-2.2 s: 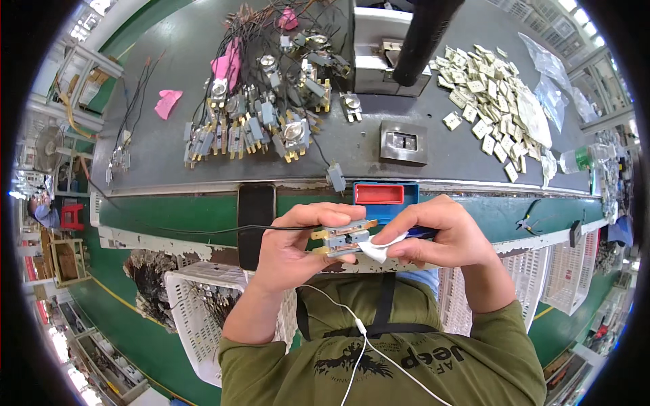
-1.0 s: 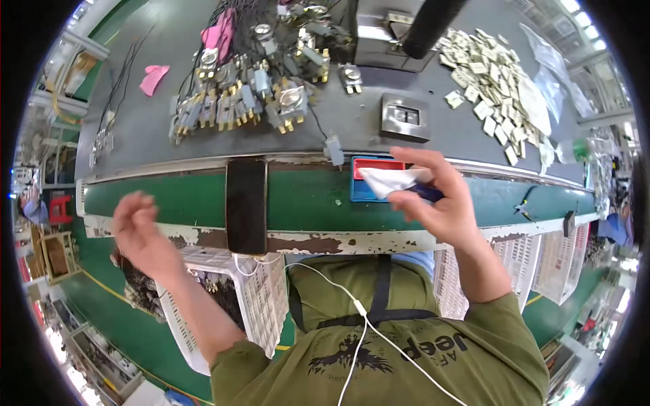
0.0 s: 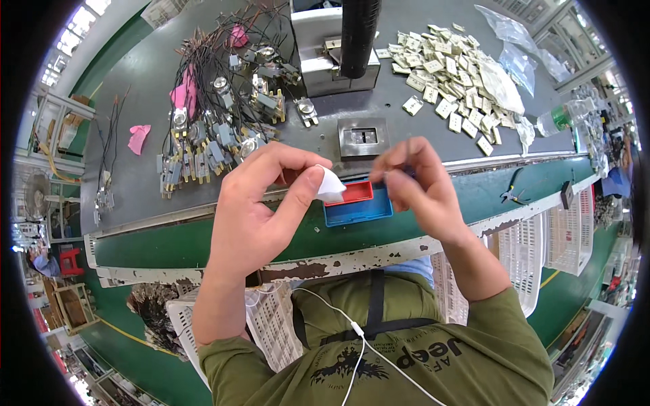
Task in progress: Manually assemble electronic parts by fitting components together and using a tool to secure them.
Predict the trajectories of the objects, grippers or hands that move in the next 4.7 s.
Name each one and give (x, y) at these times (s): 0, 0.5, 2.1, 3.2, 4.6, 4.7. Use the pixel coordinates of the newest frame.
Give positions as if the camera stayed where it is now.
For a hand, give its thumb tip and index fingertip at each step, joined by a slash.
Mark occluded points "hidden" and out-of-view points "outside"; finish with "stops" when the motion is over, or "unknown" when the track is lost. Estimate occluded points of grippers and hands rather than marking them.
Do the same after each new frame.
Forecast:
white wiping cloth: (328, 185) (345, 195) (302, 178) (259, 162) (323, 185) (325, 184)
blue-handled screwdriver: (408, 168) (392, 162) (365, 149) (292, 221) hidden hidden
left hand: (314, 176)/(314, 172) (300, 176)/(307, 169) (289, 151)/(280, 150) (262, 125)/(249, 133) (301, 175)/(297, 157) (303, 175)/(298, 160)
right hand: (384, 188)/(385, 166) (355, 167)/(355, 176) (351, 134)/(350, 166) (287, 232)/(256, 222) (307, 215)/(294, 205) (307, 217)/(295, 204)

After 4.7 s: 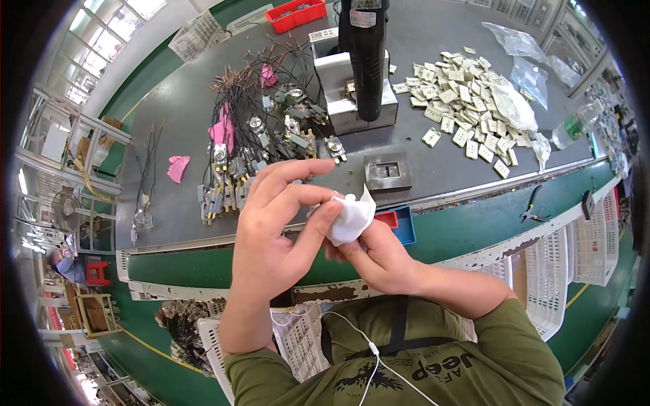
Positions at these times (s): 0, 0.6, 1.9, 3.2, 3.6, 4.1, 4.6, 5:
white wiping cloth: (351, 216) (350, 202) (394, 200) (405, 223) (391, 216) (394, 206) (369, 246) (369, 253)
blue-handled screwdriver: hidden (366, 226) (419, 207) (418, 223) (399, 216) (417, 203) (402, 240) (402, 248)
grey thermostat switch with brass terminals and black wire: hidden hidden (286, 190) (248, 277) (276, 273) (300, 265) (330, 266) (333, 272)
left hand: (333, 209)/(329, 197) (332, 192)/(325, 182) (306, 199)/(287, 174) (246, 302)/(220, 247) (284, 292)/(260, 252) (318, 289)/(290, 252) (346, 290)/(316, 253) (345, 298)/(320, 258)
right hand: (337, 243)/(327, 233) (380, 213)/(346, 180) (396, 207)/(393, 201) (409, 227)/(405, 221) (395, 217)/(394, 212) (400, 214)/(392, 207) (377, 251)/(366, 242) (376, 264)/(364, 256)

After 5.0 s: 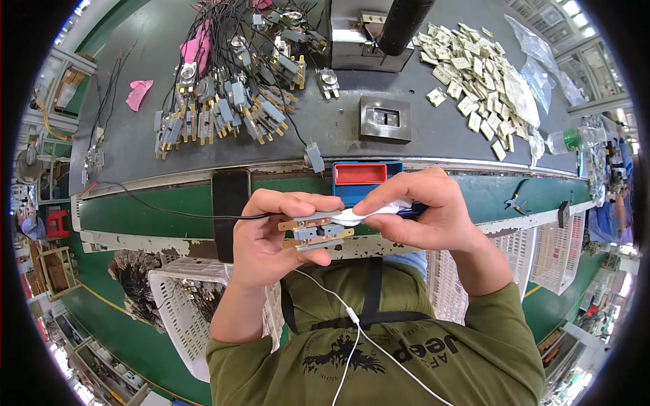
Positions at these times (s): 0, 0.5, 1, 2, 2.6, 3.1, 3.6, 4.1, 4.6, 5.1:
white wiping cloth: (368, 212) (369, 215) (368, 219) (370, 213) (370, 213) (381, 211) (368, 233) (367, 230) stops
blue-handled screwdriver: (410, 211) (413, 213) (414, 216) (417, 209) (419, 210) (429, 207) (414, 224) (414, 223) (416, 216) (416, 218)
left hand: (330, 265)/(303, 211) (328, 274)/(306, 208) (323, 275)/(301, 207) (328, 274)/(305, 203) (331, 265)/(308, 208) (327, 266)/(301, 204) (332, 273)/(306, 205) (327, 270)/(300, 200) stops
right hand: (374, 226)/(362, 215) (376, 228)/(365, 214) (378, 230)/(368, 214) (378, 225)/(371, 212) (381, 225)/(373, 213) (389, 222)/(381, 210) (378, 242)/(370, 229) (375, 245)/(367, 227) stops

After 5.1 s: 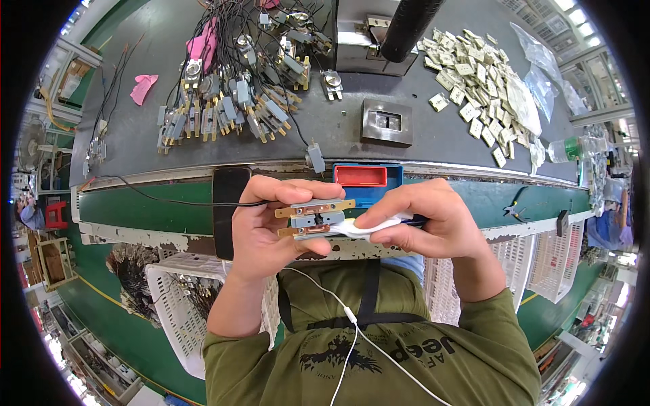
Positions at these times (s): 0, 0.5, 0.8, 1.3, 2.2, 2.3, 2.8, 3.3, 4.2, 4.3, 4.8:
white wiping cloth: (366, 227) (366, 228) (366, 224) (366, 224) (373, 222) (374, 228) (423, 177) (402, 165) (352, 189) (355, 186) (359, 173)
blue-handled screwdriver: (413, 220) (415, 221) (415, 218) (415, 218) (418, 216) (420, 220) (455, 187) (432, 192) (386, 202) (386, 200) (384, 190)
grey thermostat switch with brass terminals and black wire: (316, 218) (316, 223) (317, 220) (316, 219) (323, 219) (326, 223) (166, 207) (188, 292) hidden hidden hidden
left hand: (323, 267)/(299, 197) (323, 272)/(299, 201) (323, 267)/(299, 196) (325, 266)/(301, 197) (333, 266)/(306, 198) (333, 268)/(307, 199) (166, 231)/(143, 208) (185, 298)/(189, 293) (268, 207)/(254, 177) (316, 212)/(314, 180) (341, 167)/(338, 156)
right hand: (374, 244)/(368, 224) (375, 244)/(369, 224) (375, 243)/(368, 223) (375, 242)/(369, 223) (382, 238)/(375, 222) (382, 239)/(375, 224) (423, 188)/(418, 177) (405, 169)/(402, 163) (348, 234)/(360, 136) (346, 235)/(360, 132) (355, 215)/(367, 121)

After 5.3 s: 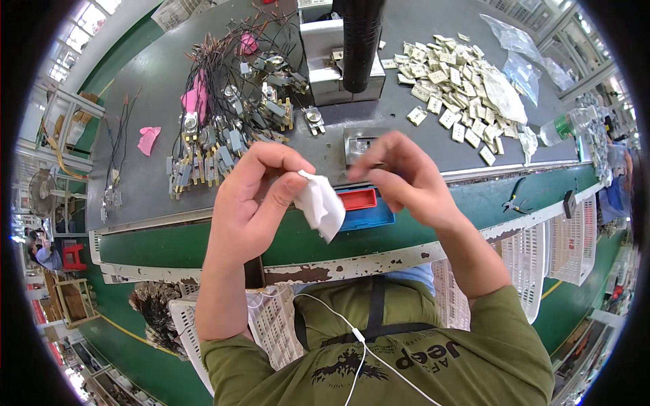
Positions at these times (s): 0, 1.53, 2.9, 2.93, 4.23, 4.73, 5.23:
white wiping cloth: (321, 204) (321, 168) (294, 189) (294, 192) (300, 166) (287, 183) (249, 185)
blue-handled screwdriver: (386, 167) (416, 148) (382, 158) (381, 159) (392, 142) (366, 172) (332, 184)
left hand: (298, 178)/(300, 168) (274, 158)/(276, 148) (271, 161)/(268, 144) (271, 162)/(269, 145) (230, 154)/(252, 147) (237, 153)/(239, 154) (236, 151)/(226, 150)
right hand: (374, 177)/(364, 164) (388, 145)/(383, 144) (334, 173)/(349, 159) (335, 173)/(350, 160) (351, 126)/(350, 121) (344, 147)/(347, 160) (320, 189)/(308, 164)

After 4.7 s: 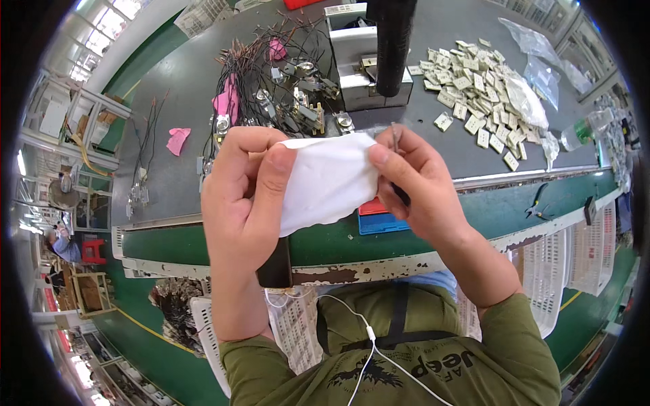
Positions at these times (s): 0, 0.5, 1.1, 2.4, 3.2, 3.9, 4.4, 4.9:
white wiping cloth: (325, 181) (289, 181) (277, 186) (295, 185) (326, 176) (343, 178) (360, 151) (369, 211)
blue-handled screwdriver: (397, 173) (364, 184) (327, 227) (318, 221) (344, 205) (352, 197) hidden hidden
left hand: (281, 149)/(281, 152) (278, 149)/(267, 148) (268, 146)/(260, 144) (277, 146)/(265, 145) (296, 170)/(283, 143) (323, 166)/(321, 159) (367, 220)/(371, 193) (350, 213)/(346, 198)
right hand: (378, 149)/(380, 162) (354, 188)/(342, 165) (324, 239)/(293, 220) (310, 239)/(286, 215) (325, 204)/(318, 179) (362, 199)/(340, 161) (373, 156)/(364, 150) (366, 218)/(364, 206)

